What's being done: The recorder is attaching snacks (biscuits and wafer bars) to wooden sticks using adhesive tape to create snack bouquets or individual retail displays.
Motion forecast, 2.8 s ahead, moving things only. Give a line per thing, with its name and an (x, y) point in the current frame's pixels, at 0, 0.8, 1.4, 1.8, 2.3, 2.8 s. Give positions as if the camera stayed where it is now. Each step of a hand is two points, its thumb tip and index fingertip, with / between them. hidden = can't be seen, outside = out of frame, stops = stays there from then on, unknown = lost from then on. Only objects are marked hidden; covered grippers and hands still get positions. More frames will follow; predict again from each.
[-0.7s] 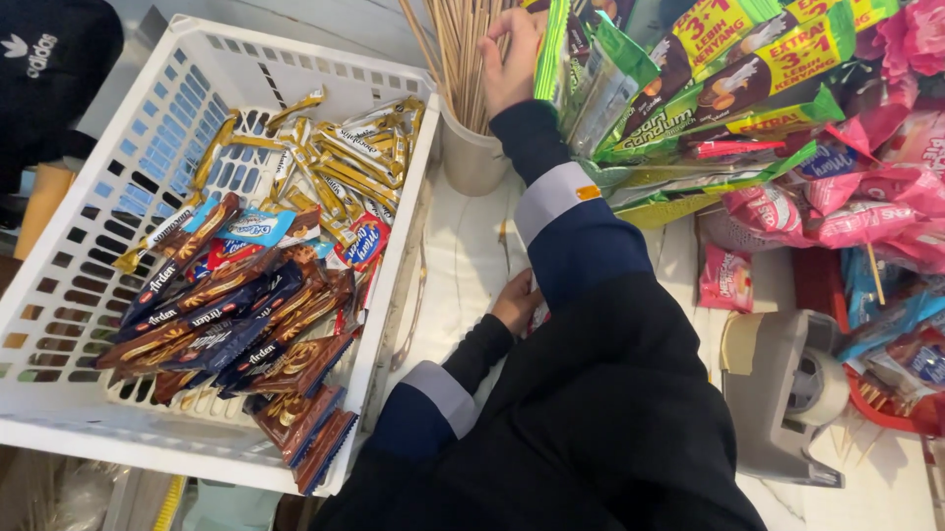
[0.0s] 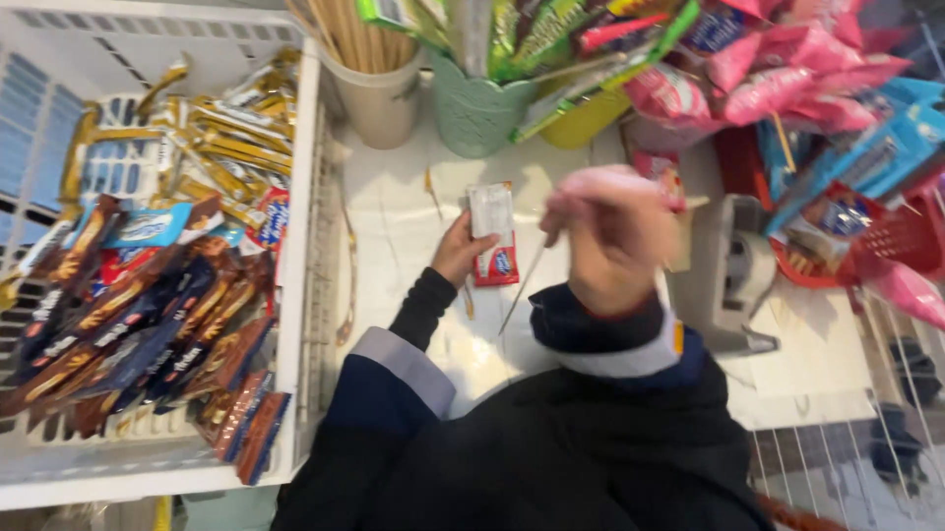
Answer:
red and white snack packet: (493, 233) (514, 248) stops
thin wooden stick: (523, 288) (507, 303) stops
strip of clear adhesive tape: hidden hidden (758, 322) (753, 311) (774, 329) (741, 334)
left hand: (494, 236)/(490, 204) (519, 252)/(517, 225) stops
right hand: (561, 196)/(576, 185) (701, 291)/(715, 281) (777, 318)/(766, 320) (765, 314)/(761, 321) (794, 345)/(786, 358) (745, 352)/(735, 359)

